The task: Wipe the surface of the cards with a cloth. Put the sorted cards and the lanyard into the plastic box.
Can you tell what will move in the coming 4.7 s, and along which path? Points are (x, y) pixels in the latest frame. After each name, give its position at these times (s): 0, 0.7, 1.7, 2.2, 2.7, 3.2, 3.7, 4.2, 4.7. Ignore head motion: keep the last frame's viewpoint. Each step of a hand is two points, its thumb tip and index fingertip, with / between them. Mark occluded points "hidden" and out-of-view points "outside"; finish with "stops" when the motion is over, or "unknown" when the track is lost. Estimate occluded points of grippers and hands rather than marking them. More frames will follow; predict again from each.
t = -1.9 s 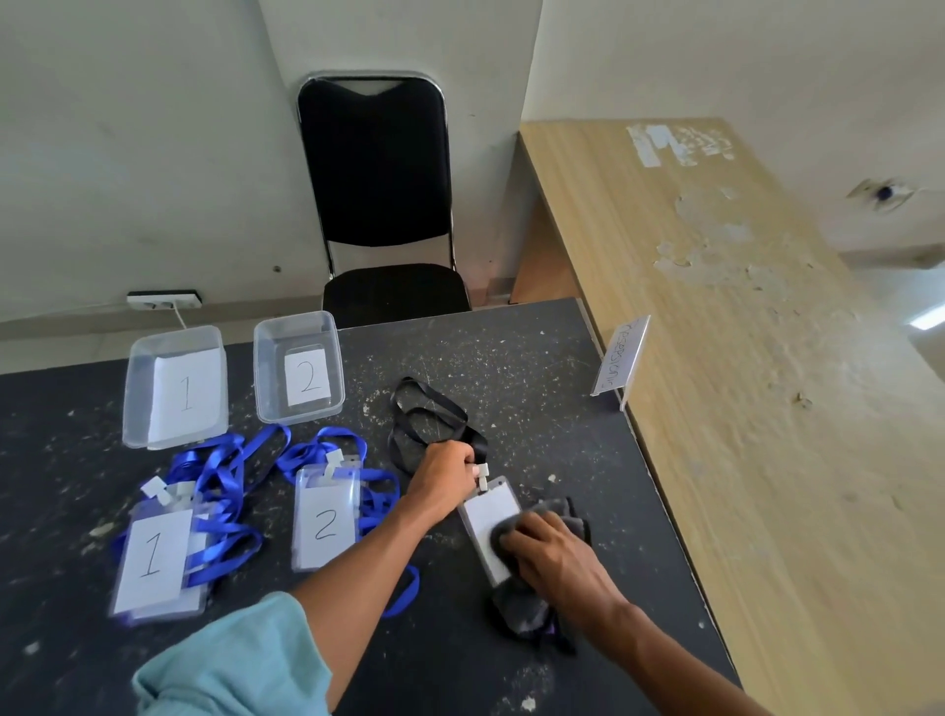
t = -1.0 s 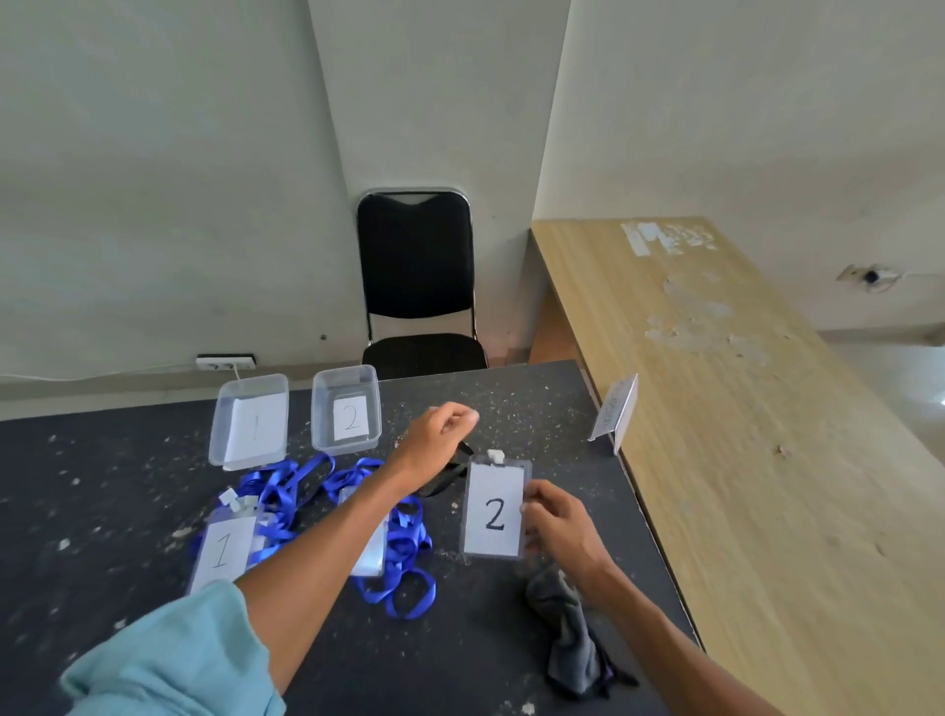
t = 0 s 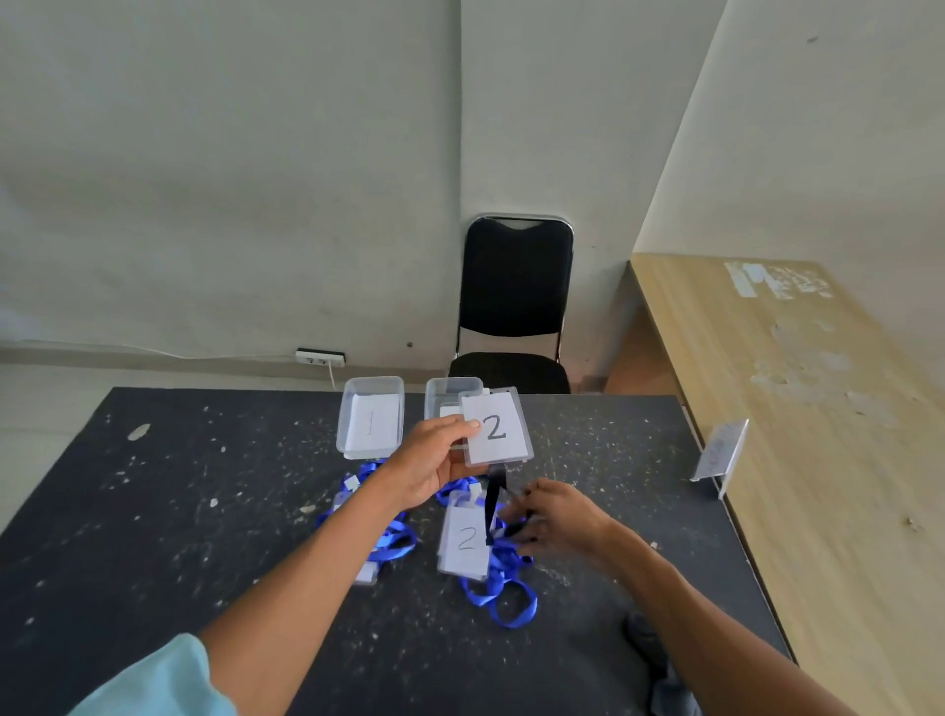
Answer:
card marked 2 with black lanyard: (496, 427) (478, 455) (473, 535) (480, 532) stops
stack of cards marked 1 with blue lanyards: (375, 540) (375, 540) (375, 540) (353, 535) (356, 547) (356, 548) (351, 518) (359, 485) (344, 376)
left hand: (479, 428)/(491, 427) (460, 449)/(468, 451) (450, 519)/(439, 511) (333, 493)/(326, 498) (351, 527)/(340, 519) (347, 526)/(348, 521) (348, 492)/(349, 481) (354, 463)/(355, 465) (339, 361)/(346, 366)
right hand: (519, 503)/(510, 505) (514, 453)/(494, 452) (512, 526)/(507, 515) (405, 514)/(406, 516) (374, 528)/(381, 525) (372, 529)/(380, 522) (367, 500)/(414, 454) (375, 460)/(373, 470) (366, 362)/(363, 369)

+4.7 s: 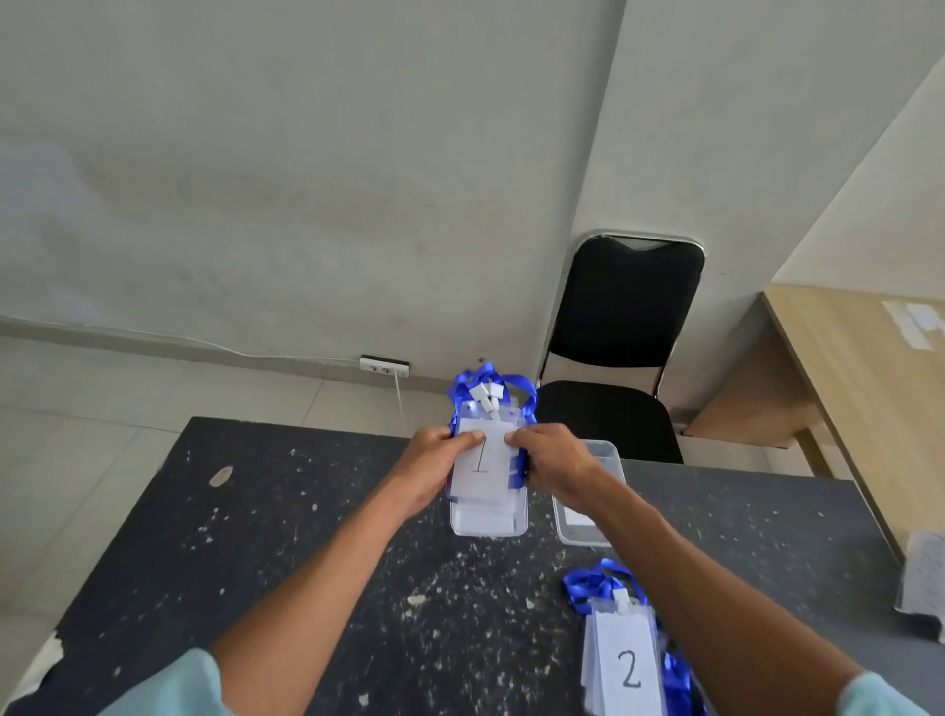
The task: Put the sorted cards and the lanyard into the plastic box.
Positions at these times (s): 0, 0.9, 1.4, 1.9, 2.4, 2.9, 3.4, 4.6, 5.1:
stack of cards marked 1 with blue lanyards: (484, 456) (479, 481) (473, 490) (477, 491) (475, 496) (481, 516) stops
left hand: (481, 438)/(485, 441) (464, 481)/(459, 462) (467, 495)/(461, 471) (449, 448)/(439, 456) (474, 449)/(475, 433) (486, 466)/(485, 454) (462, 488)/(466, 468) (470, 510)/(455, 472) (472, 481)/(461, 458)
right hand: (509, 438)/(503, 445) (499, 468)/(506, 471) (494, 496)/(498, 467) (508, 470)/(516, 455) (488, 476)/(481, 445) (491, 480)/(485, 474) (470, 537)/(489, 506) (484, 434)/(479, 429) (497, 484)/(497, 452)

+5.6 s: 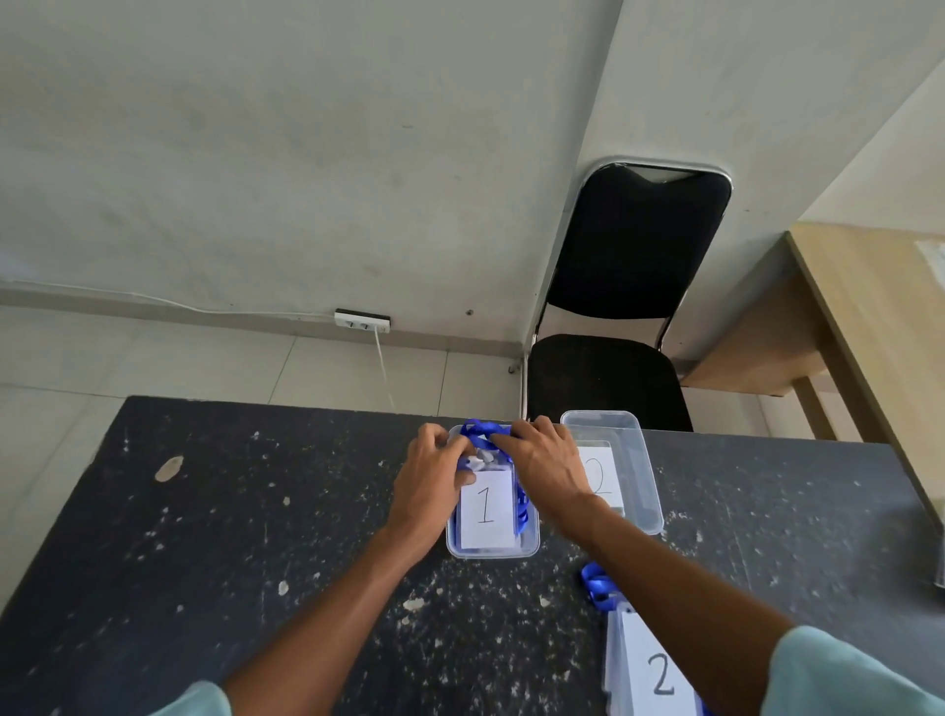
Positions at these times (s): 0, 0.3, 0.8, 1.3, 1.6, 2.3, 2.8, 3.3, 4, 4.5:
card marked 2 with black lanyard: (659, 670) (659, 670) (659, 670) (659, 670) (659, 670) outside outside outside outside outside
stack of cards marked 2 with blue lanyards: (644, 663) (644, 663) (644, 663) (644, 663) (644, 663) (680, 691) (682, 694) (725, 682) (763, 455) (749, 376)
left hand: (470, 467)/(465, 446) (470, 475)/(468, 456) (473, 484)/(472, 468) (478, 475)/(470, 448) (476, 472)/(470, 441) (626, 608)/(610, 619) (648, 644)/(627, 637) (660, 616)/(660, 595) (684, 415)/(676, 413) (678, 340)/(671, 338)
right hand: (502, 468)/(493, 431) (502, 451)/(498, 440) (508, 452)/(501, 459) (502, 460)/(504, 447) (508, 456)/(512, 441) (702, 597)/(703, 612) (678, 650)/(687, 655) (748, 583)/(722, 586) (752, 436)/(742, 434) (736, 365)/(734, 360)

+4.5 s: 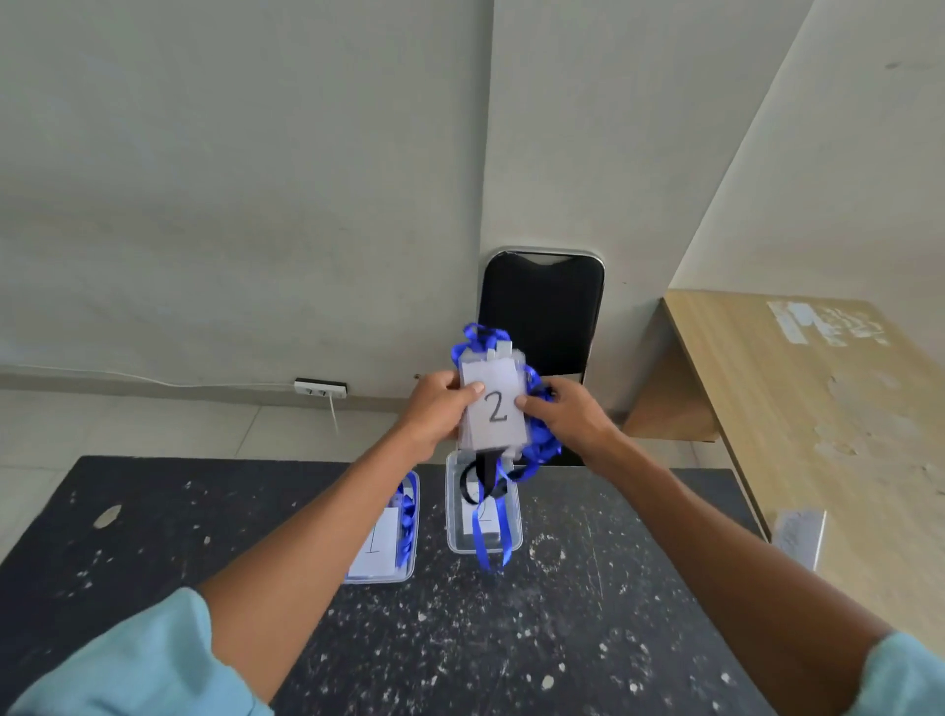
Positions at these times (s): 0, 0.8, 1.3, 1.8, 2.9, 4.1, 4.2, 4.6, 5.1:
card marked 2 with black lanyard: (495, 403) (478, 495) (479, 493) (484, 490) (477, 493) (475, 511) stops
stack of cards marked 2 with blue lanyards: (498, 404) (479, 494) (480, 493) (485, 492) (479, 492) (480, 510) stops
left hand: (478, 384)/(480, 384) (474, 483)/(451, 462) (477, 495)/(464, 469) (486, 494)/(480, 483) (497, 525)/(480, 524) (475, 464)/(481, 437) (475, 468)/(488, 449) (475, 471)/(475, 468) (464, 486)/(457, 470)
right hand: (516, 400)/(524, 397) (493, 488)/(509, 476) (503, 516)/(505, 489) (512, 508)/(512, 498) (501, 539)/(504, 532) (499, 485)/(488, 469) (502, 477)/(490, 466) (499, 488)/(492, 473) (520, 476)/(505, 457)

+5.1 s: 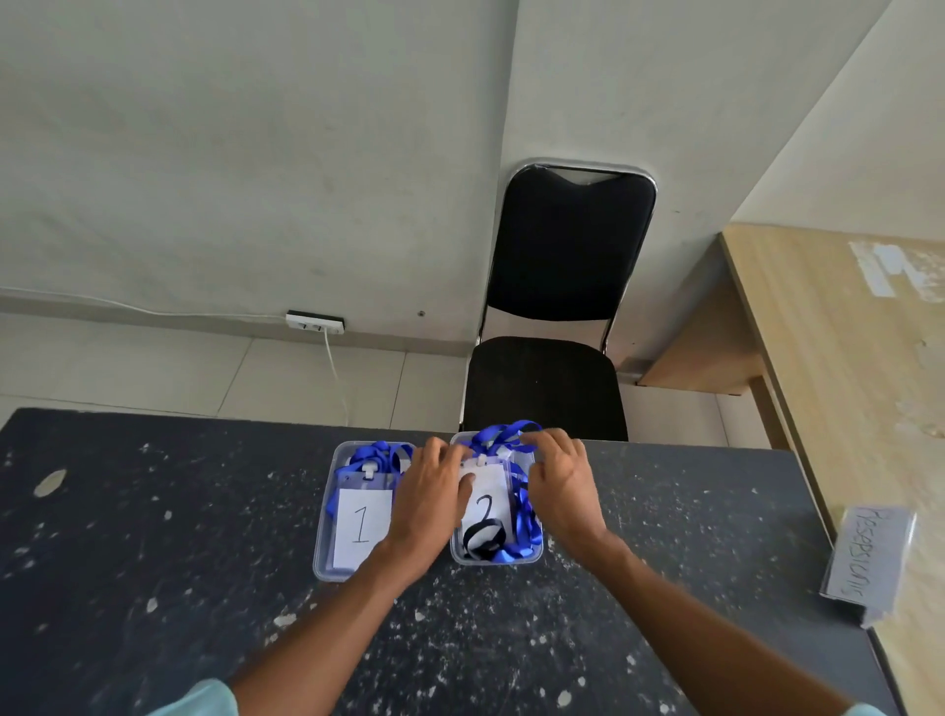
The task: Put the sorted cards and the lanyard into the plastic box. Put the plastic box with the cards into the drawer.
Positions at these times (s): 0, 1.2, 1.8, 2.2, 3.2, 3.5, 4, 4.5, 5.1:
card marked 2 with black lanyard: (486, 505) (487, 490) (443, 493) (301, 493) (188, 500) stops
stack of cards marked 1 with blue lanyards: (362, 521) (366, 512) (334, 521) (170, 517) (80, 513) stops
stack of cards marked 2 with blue lanyards: (492, 503) (492, 488) (447, 493) (306, 492) (193, 496) stops
clear plastic box labelled 1: (363, 511) (369, 506) (341, 512) (181, 505) (85, 505) stops
clear plastic box labelled 2: (496, 499) (494, 514) (425, 509) (267, 503) (181, 501) (201, 503) stops
left hand: (474, 470)/(466, 448) (412, 548)/(407, 524) (266, 530)/(280, 532) (79, 532)/(102, 530) outside outside outside outside outside
right hand: (543, 461)/(526, 434) (493, 556)/(501, 505) (473, 543)/(477, 498) (299, 533)/(307, 496) (79, 603)/(111, 546) outside outside outside outside

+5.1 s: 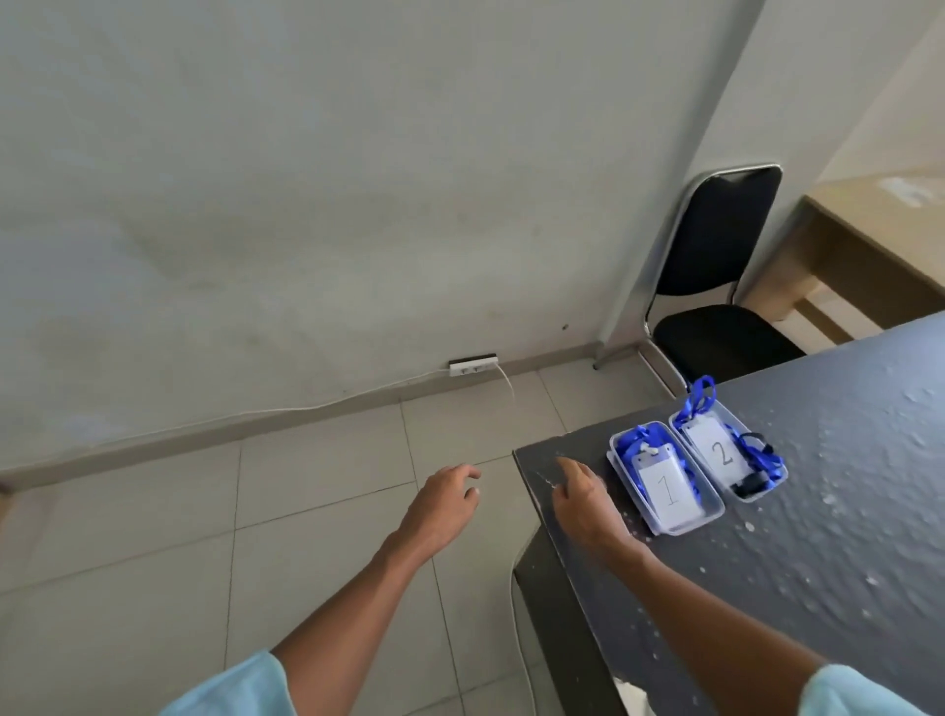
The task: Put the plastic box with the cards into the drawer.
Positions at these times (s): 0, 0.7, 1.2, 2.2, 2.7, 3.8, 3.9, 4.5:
black desk drawer: hidden hidden hidden (615, 435) (604, 451) (612, 385) (617, 386) (596, 398)
left hand: (472, 485)/(479, 471) (537, 367)/(545, 367) (586, 350)/(596, 356) (615, 437)/(627, 443) (618, 468)/(632, 463) (581, 403)/(583, 399) (578, 398)/(582, 395) (594, 394)/(605, 389)
right hand: (564, 488)/(559, 461) (590, 391)/(597, 374) (613, 379)/(632, 369) (592, 441)/(611, 438) (587, 463)/(610, 461) (572, 375)/(597, 373) (579, 374)/(603, 376) (698, 451)/(727, 462)

